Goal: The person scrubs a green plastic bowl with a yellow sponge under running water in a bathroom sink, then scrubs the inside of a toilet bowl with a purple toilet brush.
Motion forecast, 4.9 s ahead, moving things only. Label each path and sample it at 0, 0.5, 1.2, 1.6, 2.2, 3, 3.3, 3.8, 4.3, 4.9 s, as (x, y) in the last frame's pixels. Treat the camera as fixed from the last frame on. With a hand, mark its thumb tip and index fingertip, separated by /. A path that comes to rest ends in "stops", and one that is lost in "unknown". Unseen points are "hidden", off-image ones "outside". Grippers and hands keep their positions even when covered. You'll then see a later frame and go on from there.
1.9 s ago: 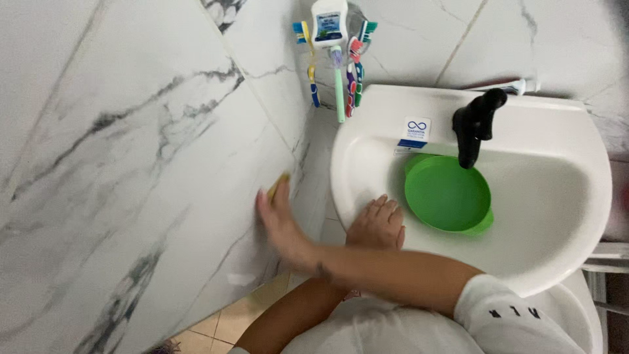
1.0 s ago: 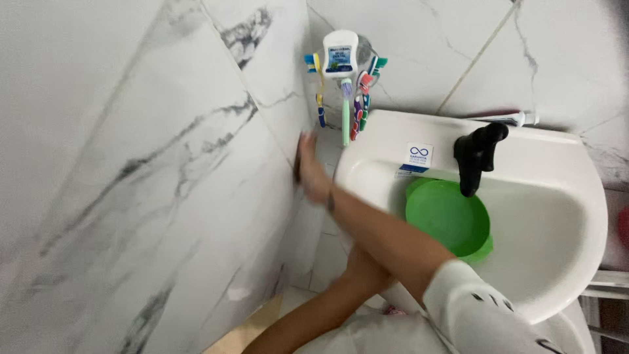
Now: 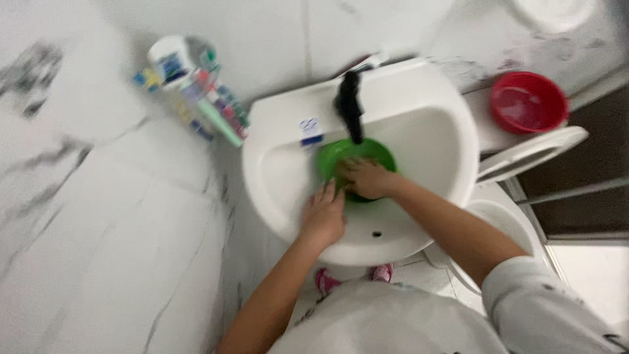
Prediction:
yellow sponge: (346, 173) (383, 156) (383, 156) (383, 156) (383, 156) hidden hidden hidden hidden hidden
purple toilet brush with green handle: hidden hidden hidden hidden hidden (496, 159) (496, 159) (493, 169) (524, 162) (489, 227)
left hand: (343, 219)/(339, 191) (363, 192)/(356, 180) (469, 174)/(462, 158) (483, 168)/(482, 154) (505, 176)/(508, 159) (476, 202)/(495, 190) (478, 244)/(481, 234) (460, 268)/(459, 259) (452, 223)/(466, 206) (475, 127)/(481, 119)
right hand: (346, 189)/(340, 171) (426, 166)/(419, 153) (517, 162)/(518, 164) (524, 190)/(517, 190) (513, 214)/(512, 210) (466, 204)/(465, 203) (446, 199)/(453, 182) (467, 200)/(466, 200) (503, 227)/(502, 228) (491, 295)/(484, 291)

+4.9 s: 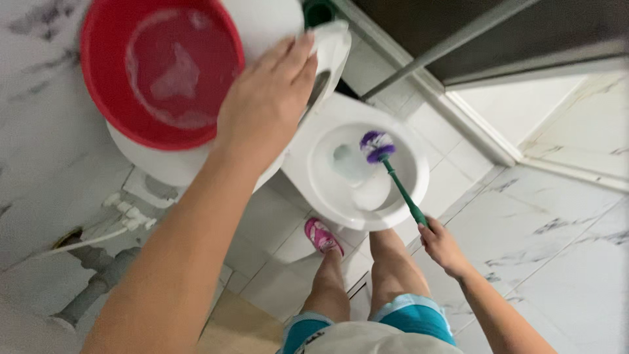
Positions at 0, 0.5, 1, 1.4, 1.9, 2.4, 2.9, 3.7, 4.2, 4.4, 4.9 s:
purple toilet brush with green handle: (394, 177) (367, 164) (396, 158) (376, 155) (401, 137) (396, 131) (376, 127) (346, 160) (365, 175) (364, 151) (355, 152)
left hand: (300, 84)/(309, 57) (322, 13)/(328, 13) outside/(317, 13) (333, 0)/(338, 6) (350, 7)/outside (343, 12)/outside (334, 15)/(340, 5) (319, 13)/(330, 12) (333, 17)/(341, 8) (315, 9)/outside (314, 12)/(323, 1)
right hand: (422, 228)/(417, 221) (380, 195)/(378, 179) (411, 188)/(412, 192) (370, 178)/(364, 178) (400, 155)/(400, 157) (399, 154)/(391, 151) (383, 143)/(375, 137) (354, 189)/(350, 175) (377, 200)/(373, 183) (371, 176)/(368, 165) (367, 185)/(371, 171)

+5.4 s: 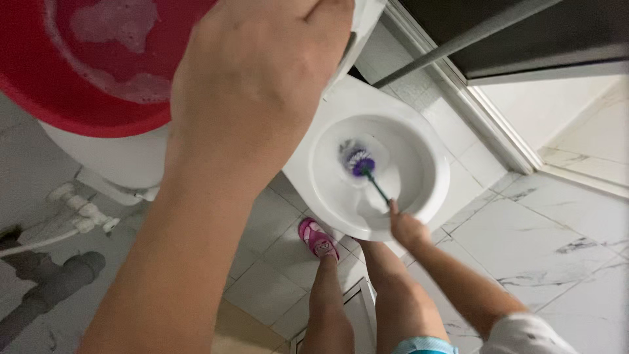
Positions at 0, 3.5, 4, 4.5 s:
purple toilet brush with green handle: (375, 184) (441, 128) (447, 143) (406, 149)
right hand: (390, 211)/(391, 197) (499, 155)/(482, 136) (493, 163)/(479, 150) (431, 157)/(435, 154)

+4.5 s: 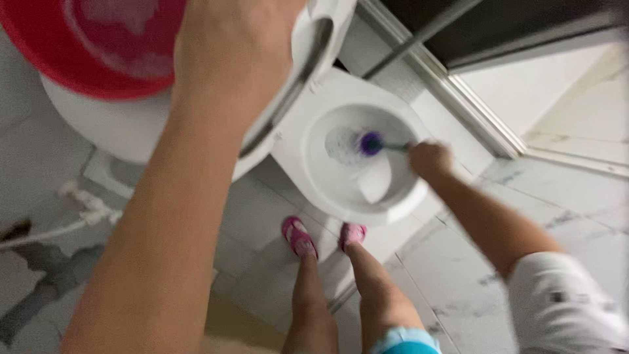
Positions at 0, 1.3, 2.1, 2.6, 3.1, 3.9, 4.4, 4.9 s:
purple toilet brush with green handle: (389, 147) (397, 126) (392, 129) (402, 124) (410, 139) (353, 167) (346, 151) (369, 208)
left hand: outside outside outside/(296, 1) outside/(304, 0) (303, 3)/(313, 3) (305, 5)/(314, 0) (284, 20)/(302, 13) unknown
right hand: (413, 152)/(418, 148) (439, 143)/(428, 130) (433, 158)/(417, 141) (448, 143)/(434, 128) (442, 143)/(432, 134) (362, 187)/(360, 178) (355, 180)/(354, 186) (390, 238)/(384, 222)

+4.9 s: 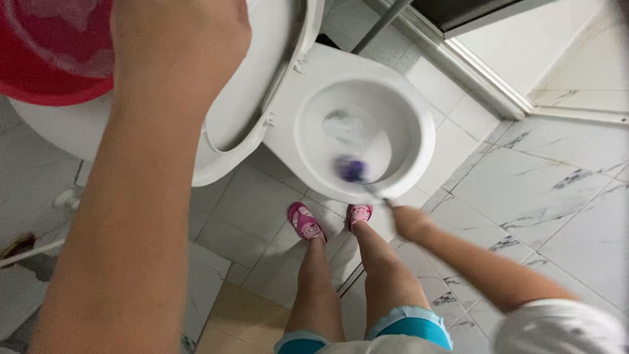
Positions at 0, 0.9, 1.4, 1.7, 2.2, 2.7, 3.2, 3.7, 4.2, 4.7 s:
purple toilet brush with green handle: (368, 186) (343, 155) (327, 171) (324, 161) (327, 149) (329, 155) (320, 177) (400, 164) (332, 146) (375, 183)
right hand: (391, 215)/(384, 199) (350, 186)/(353, 173) (351, 205)/(348, 186) (338, 191)/(340, 177) (336, 166)/(337, 159) (338, 184)/(342, 168) (334, 199)/(335, 185) (430, 208)/(420, 184) (348, 172)/(348, 156) (387, 216)/(378, 192)

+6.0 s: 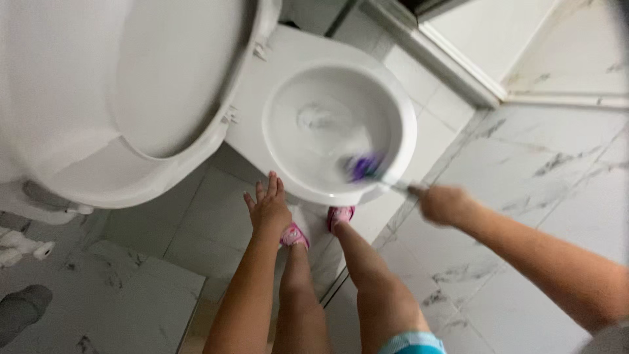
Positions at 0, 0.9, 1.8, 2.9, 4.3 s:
purple toilet brush with green handle: (387, 181) (326, 137) (353, 121) (348, 115) (332, 126)
right hand: (432, 189)/(420, 171) (335, 152)/(336, 158) (357, 148)/(355, 139) (391, 140)/(376, 121) (344, 156)/(347, 148)

